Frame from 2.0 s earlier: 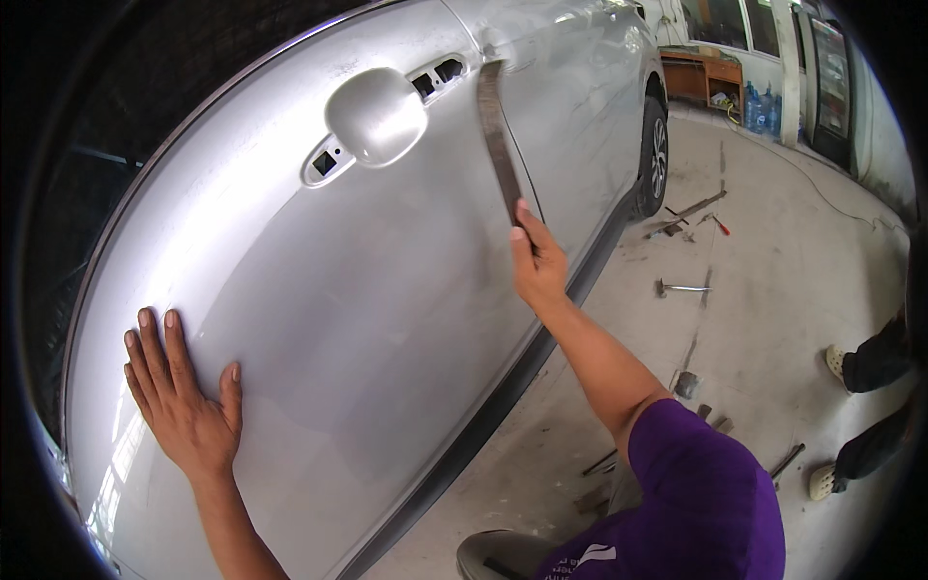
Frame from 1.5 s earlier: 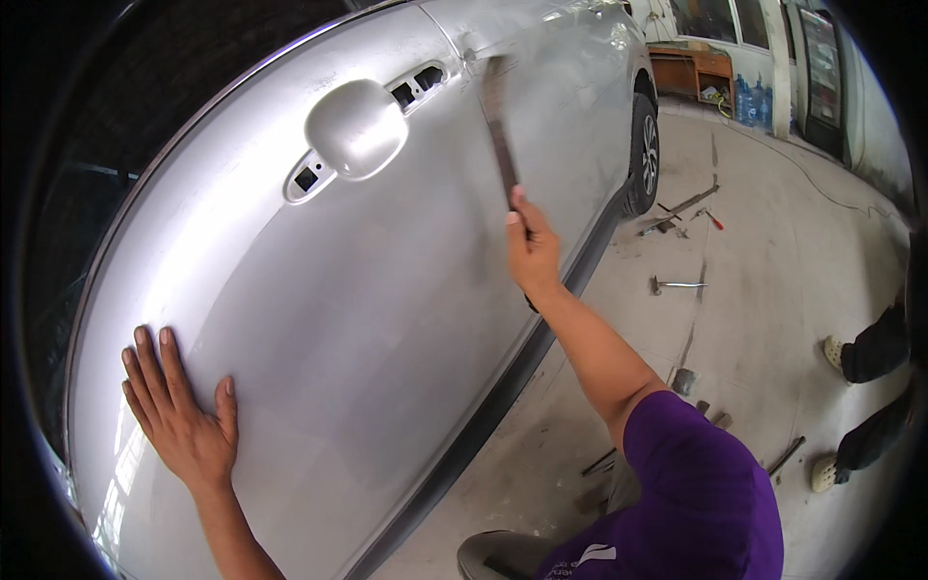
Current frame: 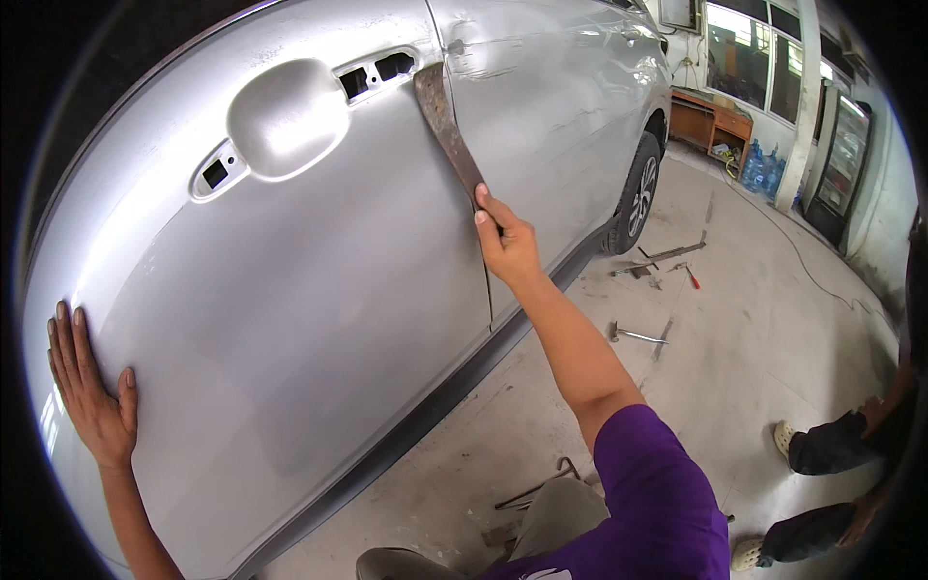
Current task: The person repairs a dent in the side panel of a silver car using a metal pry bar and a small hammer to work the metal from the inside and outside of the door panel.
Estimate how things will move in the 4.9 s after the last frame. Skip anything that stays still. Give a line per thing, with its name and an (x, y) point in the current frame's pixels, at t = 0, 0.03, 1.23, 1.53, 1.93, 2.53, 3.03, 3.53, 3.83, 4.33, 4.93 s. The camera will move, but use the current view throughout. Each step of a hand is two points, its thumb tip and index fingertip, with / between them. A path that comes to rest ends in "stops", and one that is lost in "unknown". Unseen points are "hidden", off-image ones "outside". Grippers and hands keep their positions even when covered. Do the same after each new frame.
curved flat metal pry bar: (467, 168) (471, 165) (481, 161) (452, 171) (499, 174) (509, 282) (412, 230) (394, 219) (410, 204) (398, 170) (404, 182)
right hand: (485, 212)/(486, 189) (484, 213)/(484, 190) (497, 208)/(495, 185) (475, 213)/(471, 190) (493, 216)/(496, 192) (506, 307)/(515, 290) (376, 249)/(404, 244) (381, 227)/(407, 226) (389, 209)/(415, 208) (386, 169)/(411, 177) (387, 184)/(410, 190)

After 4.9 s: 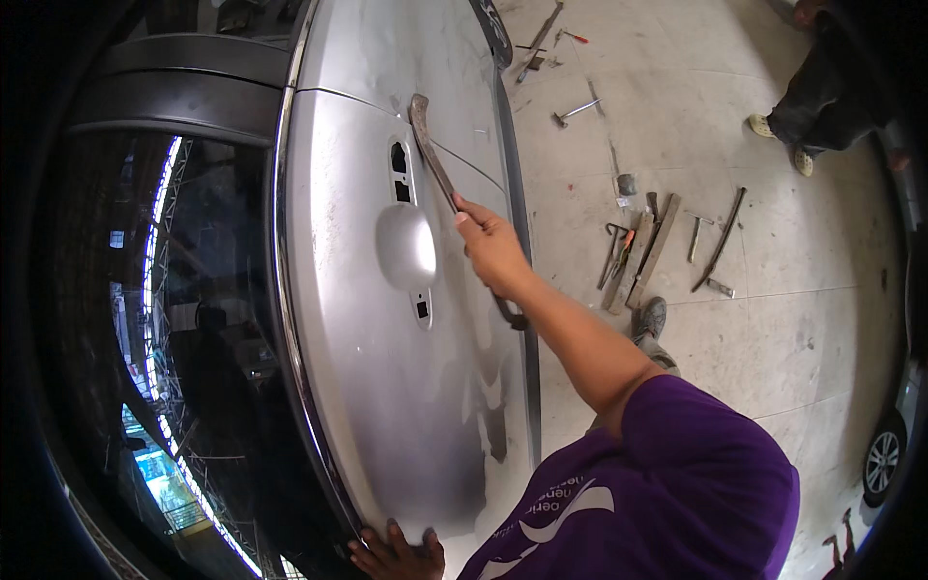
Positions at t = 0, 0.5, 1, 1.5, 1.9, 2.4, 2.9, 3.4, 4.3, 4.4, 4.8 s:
curved flat metal pry bar: (457, 207) (503, 172) (467, 191) (457, 208) (461, 225) (476, 208) (467, 207) (469, 212) (471, 252) (483, 252) (464, 232)
right hand: (461, 220)/(456, 205) (497, 186)/(500, 166) (470, 201)/(466, 187) (462, 222)/(457, 207) (471, 238)/(467, 221) (472, 225)/(469, 207) (467, 221)/(465, 201) (464, 228)/(462, 206) (475, 262)/(469, 245) (475, 272)/(472, 250) (467, 244)/(462, 227)

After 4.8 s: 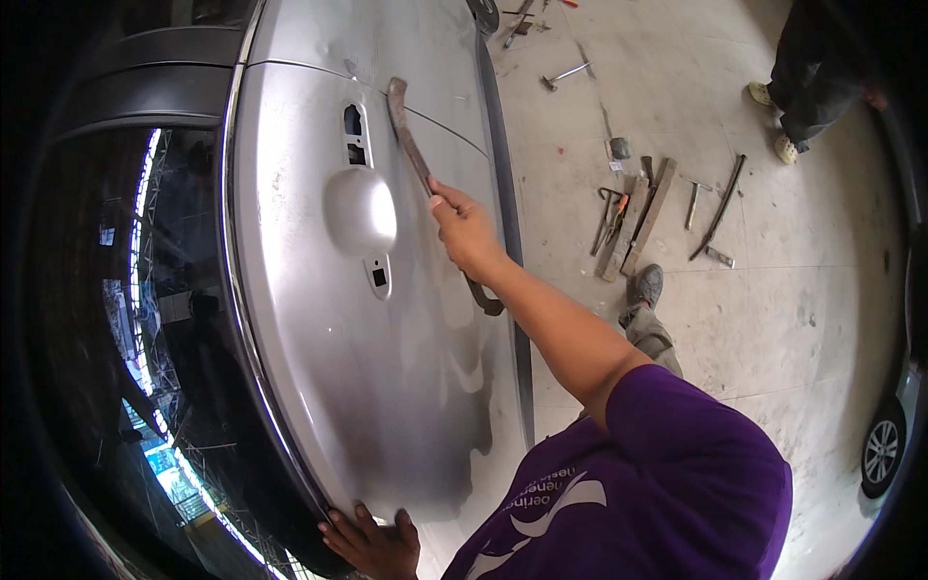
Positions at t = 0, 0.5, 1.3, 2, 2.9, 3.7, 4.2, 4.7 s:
curved flat metal pry bar: (432, 193) (432, 197) (783, 394) (708, 349) (737, 427) (747, 472) (770, 450) (776, 440)
left hand: (399, 516)/(356, 504) (401, 514)/(355, 501) (414, 482)/(371, 476) (661, 381)/(656, 355) (668, 466)/(700, 450) (695, 528)/(717, 516) (719, 511)/(743, 496) (728, 503)/(751, 487)
right hand: (435, 204)/(431, 187) (430, 213)/(426, 195) (772, 410)/(775, 407) (742, 356)/(717, 330) (771, 408)/(761, 389) unknown

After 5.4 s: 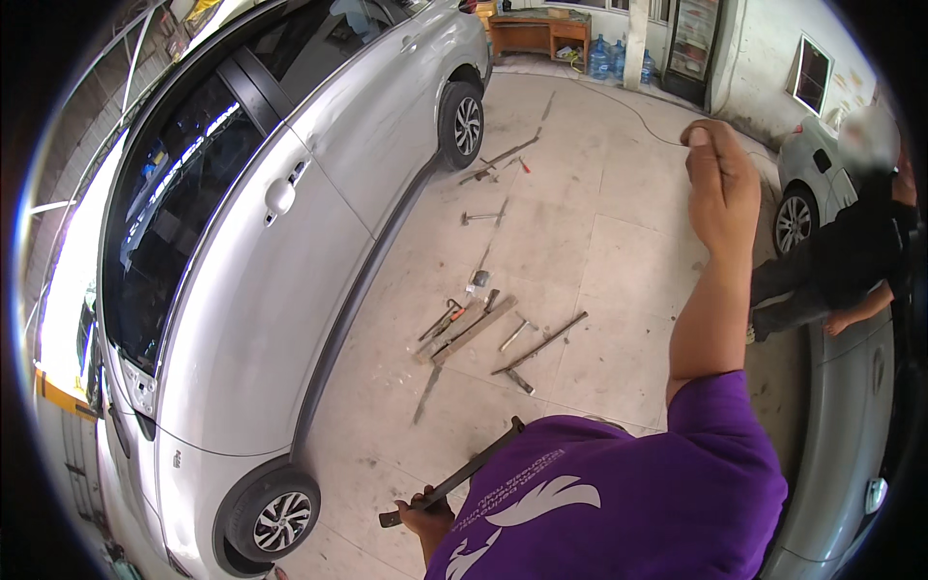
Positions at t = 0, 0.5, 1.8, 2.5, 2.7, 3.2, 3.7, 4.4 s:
curved flat metal pry bar: (458, 477) (469, 447) (574, 384) (579, 382) (577, 385) (584, 384) (504, 302) (484, 342)
left hand: (393, 507)/(415, 501) (392, 461)/(419, 459) (373, 155)/(310, 78) (332, 140)/(312, 157) (361, 127)/(340, 143) (384, 120)/(371, 127) (528, 326)/(521, 319) (488, 373)/(473, 366)
right hand: (693, 132)/(686, 130) (546, 383)/(533, 330) (579, 418)/(589, 414) (579, 413)/(591, 415) (578, 416)/(590, 418) (585, 416)/(595, 417) (534, 381)/(534, 362) (633, 215)/(625, 202)

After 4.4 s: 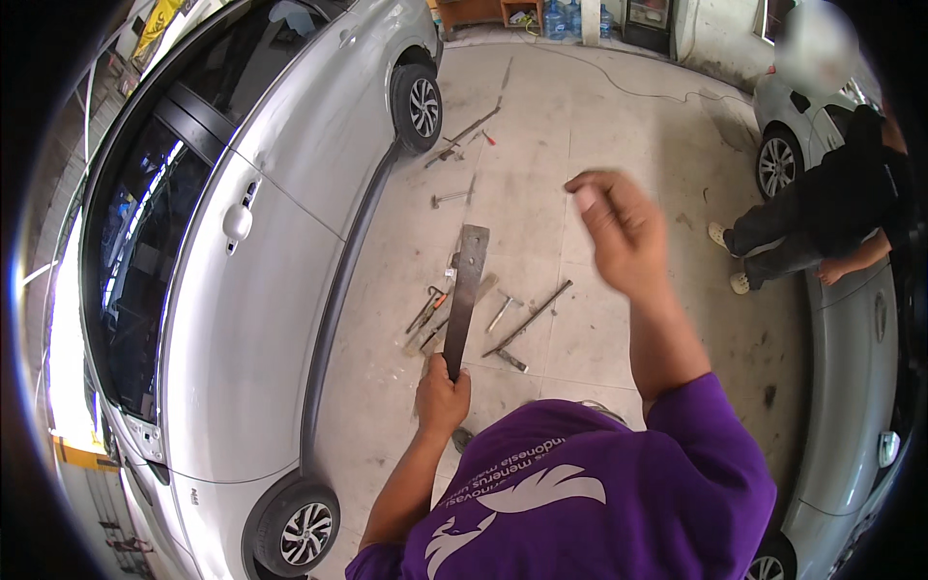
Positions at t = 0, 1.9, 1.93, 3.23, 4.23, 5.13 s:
curved flat metal pry bar: (455, 341) (499, 335) (499, 338) (488, 260) (437, 317) (299, 242)
left hand: (463, 372)/(448, 366) (376, 528)/(377, 526) (373, 529)/(374, 526) (187, 298)/(179, 274) (193, 296)/(184, 271) (209, 247)/(203, 215)
right hand: (582, 202)/(571, 186) (501, 351)/(508, 359) (500, 355)/(506, 362) (489, 274)/(486, 279) (429, 343)/(436, 341) (293, 250)/(301, 242)

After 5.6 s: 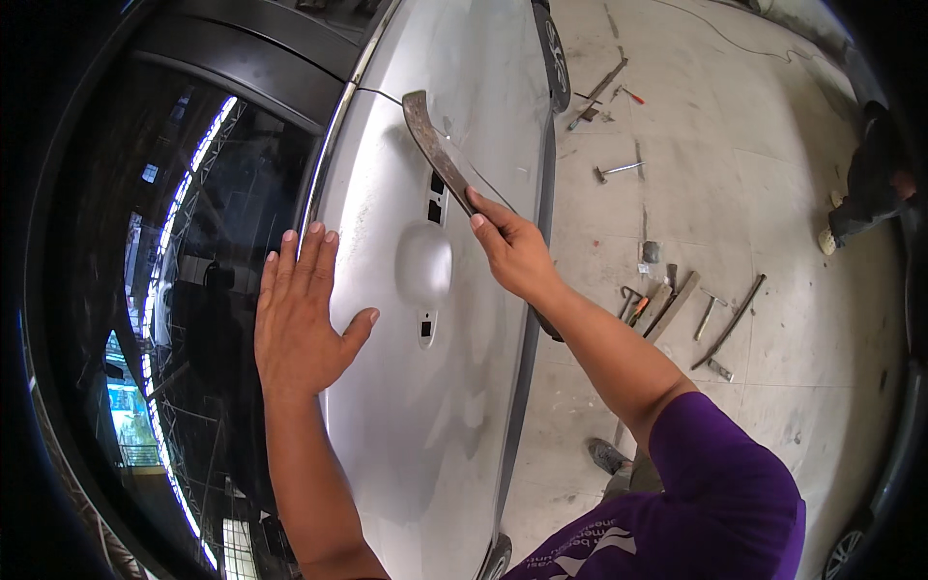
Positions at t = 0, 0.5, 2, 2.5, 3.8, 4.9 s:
curved flat metal pry bar: (473, 210) (466, 206) (481, 200) (642, 323) (744, 473) (741, 446)
right hand: (478, 219)/(473, 194) (463, 217)/(460, 192) (474, 209)/(472, 190) (645, 336)/(643, 323) (738, 470)/(734, 466) (739, 450)/(736, 446)

